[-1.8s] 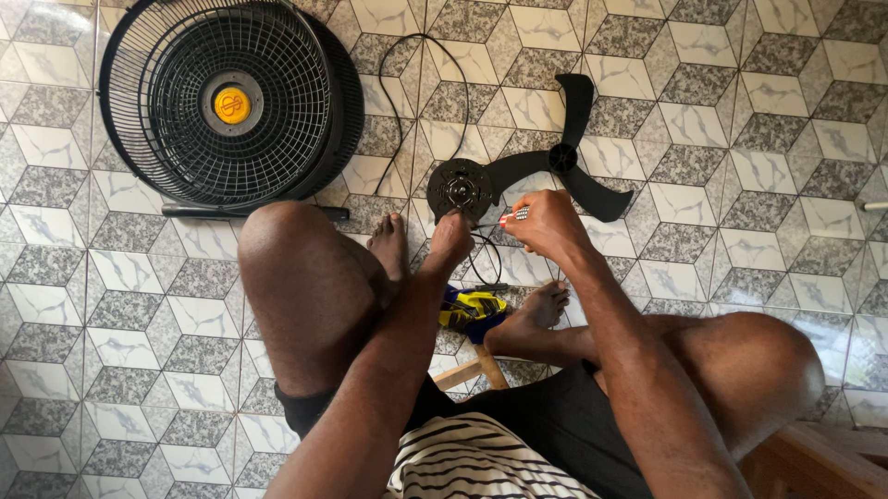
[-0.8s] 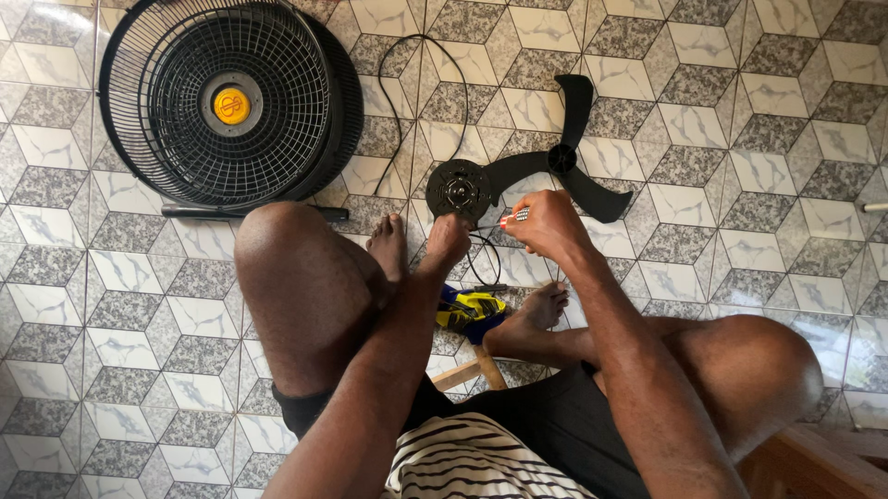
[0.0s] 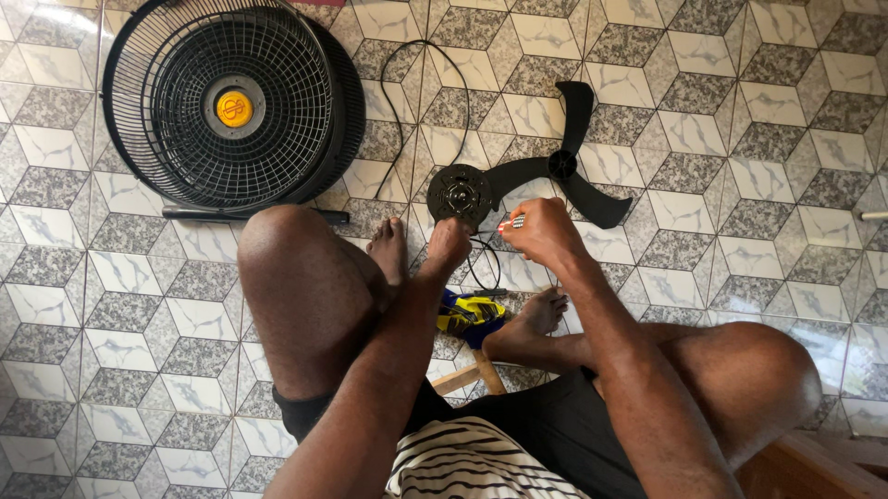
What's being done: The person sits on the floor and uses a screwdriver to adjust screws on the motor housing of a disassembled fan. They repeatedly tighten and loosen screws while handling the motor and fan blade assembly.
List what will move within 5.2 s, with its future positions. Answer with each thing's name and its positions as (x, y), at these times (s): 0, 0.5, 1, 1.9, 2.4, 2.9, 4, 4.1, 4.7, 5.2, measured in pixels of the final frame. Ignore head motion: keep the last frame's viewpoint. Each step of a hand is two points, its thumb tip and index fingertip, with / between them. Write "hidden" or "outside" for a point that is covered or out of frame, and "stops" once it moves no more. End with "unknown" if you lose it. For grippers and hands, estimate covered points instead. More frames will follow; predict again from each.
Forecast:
screwdriver with red and white striped handle: (505, 226) (480, 229) hidden hidden hidden hidden hidden hidden (509, 221) (506, 230)
left hand: (462, 235)/(471, 231) (470, 234)/(469, 228) (480, 232)/(476, 228) (481, 228)/(478, 225) (484, 229)/(481, 220) (484, 230)/(482, 223) (486, 232)/(488, 225) (488, 230)/(489, 226) (507, 229)/(502, 218) (505, 227)/(503, 223)
right hand: (503, 231)/(510, 226) (477, 226)/(496, 229) (474, 236)/(481, 232) (477, 236)/(486, 216) (480, 235)/(489, 211) (475, 238)/(501, 228) (492, 227)/(499, 216) (493, 231)/(500, 218) (497, 229)/(522, 224) (498, 249)/(504, 219)

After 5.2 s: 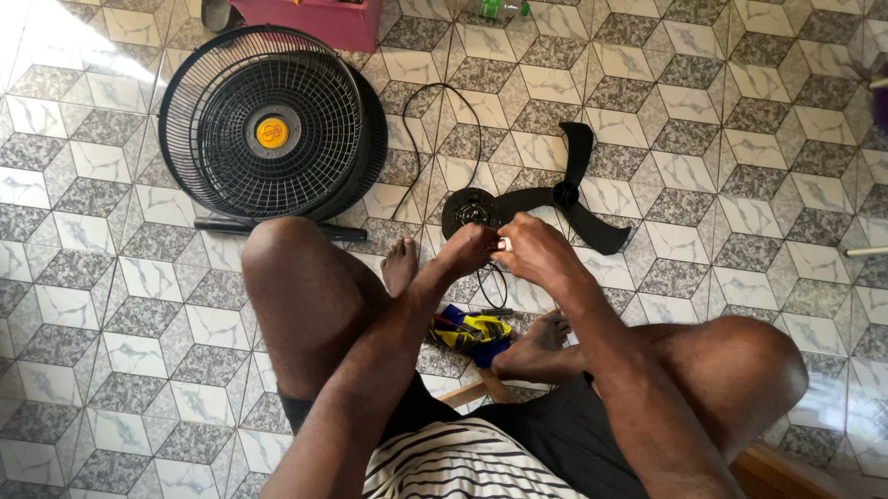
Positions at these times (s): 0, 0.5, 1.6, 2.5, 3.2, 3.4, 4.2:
right hand: (494, 260)/(501, 235) (507, 248)/(504, 234) (496, 250)/(512, 251) (495, 248)/(504, 240) (486, 257)/(502, 246) (489, 252)/(512, 254) (487, 242)/(491, 242)

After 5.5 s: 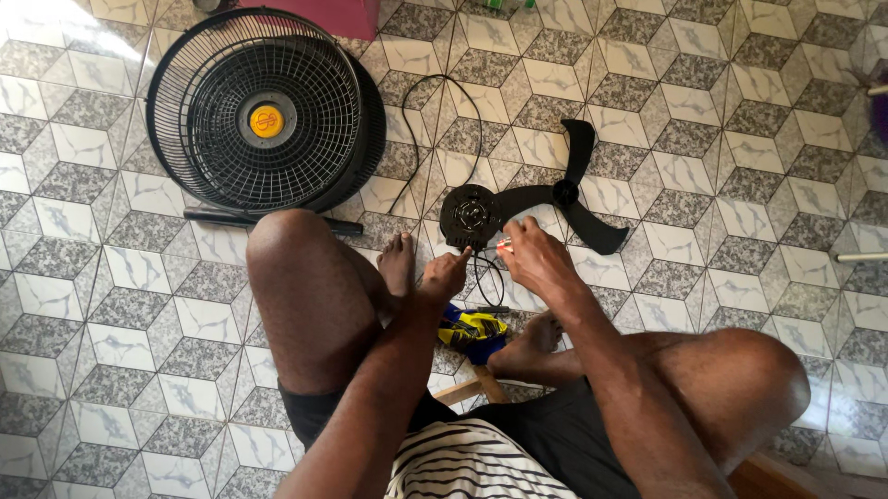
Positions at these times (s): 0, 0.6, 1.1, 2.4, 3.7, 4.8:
right hand: (497, 252)/(509, 231) (502, 253)/(509, 235) (509, 249)/(519, 229) (513, 251)/(517, 236) (507, 249)/(524, 247) (513, 241)/(525, 237)

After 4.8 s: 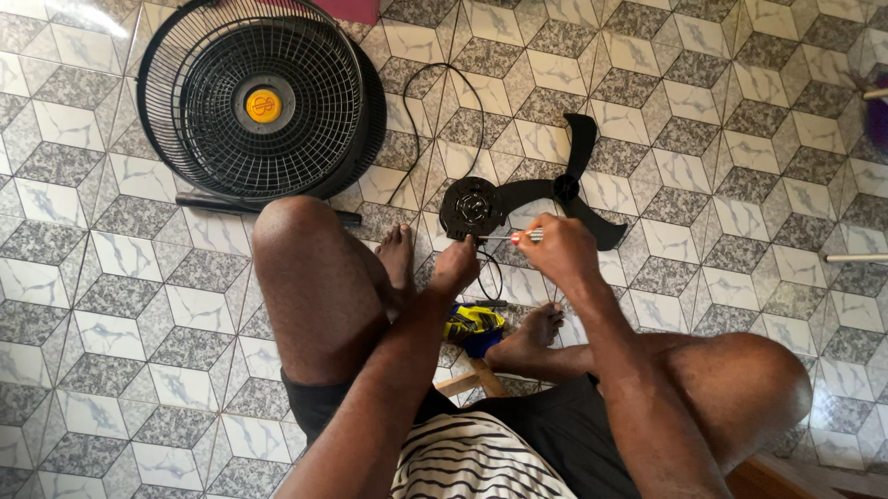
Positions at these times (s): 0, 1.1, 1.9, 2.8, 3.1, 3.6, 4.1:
screwdriver with red and white striped handle: (516, 237) (482, 132) (512, 111) (508, 100) stops
left hand: (470, 253)/(467, 247) (473, 170)/(473, 169) (501, 136)/(506, 145) (501, 119)/(505, 132) stops
right hand: (521, 237)/(532, 233) (514, 229)/(512, 229) (485, 252)/(491, 253) (485, 252)/(489, 251) (485, 248)/(485, 257) (486, 249)/(492, 259) (485, 248)/(490, 264)

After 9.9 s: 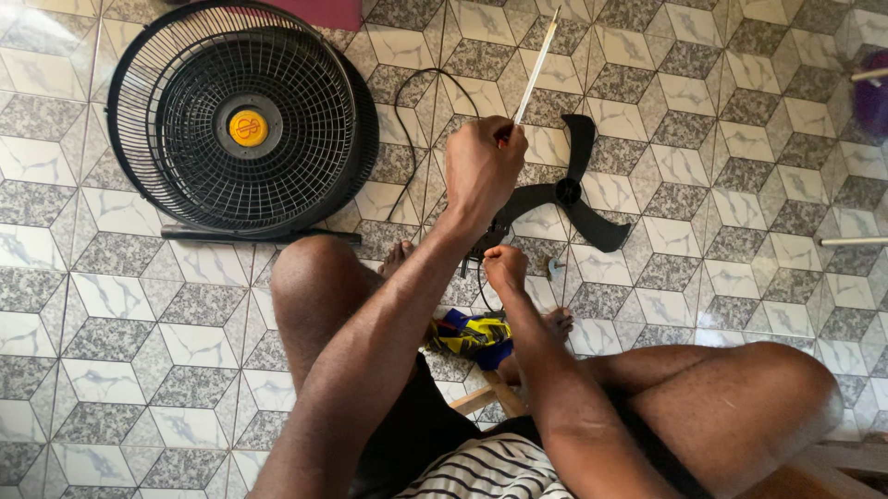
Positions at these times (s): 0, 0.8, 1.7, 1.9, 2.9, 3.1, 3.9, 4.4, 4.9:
screwdriver with red and white striped handle: (523, 105) (523, 110) (526, 108) (526, 108) (526, 111) (525, 111) (552, 126) (573, 147) (558, 162)
small metal screw: hidden hidden hidden hidden hidden hidden (518, 239) (560, 226) (551, 226)
left hand: (518, 130)/(516, 134) (516, 132)/(518, 136) (520, 130)/(520, 135) (518, 131)/(521, 135) (519, 135)/(520, 136) (521, 133)/(521, 138) (543, 149)/(541, 155) (567, 165)/(562, 173) (549, 180)/(547, 187)
right hand: (486, 258)/(487, 255) (482, 253)/(485, 261) (482, 255)/(487, 266) (482, 255)/(486, 257) (481, 259)/(487, 258) (489, 253)/(490, 253) (535, 234)/(531, 232) (565, 242)/(563, 235) (564, 234)/(558, 234)

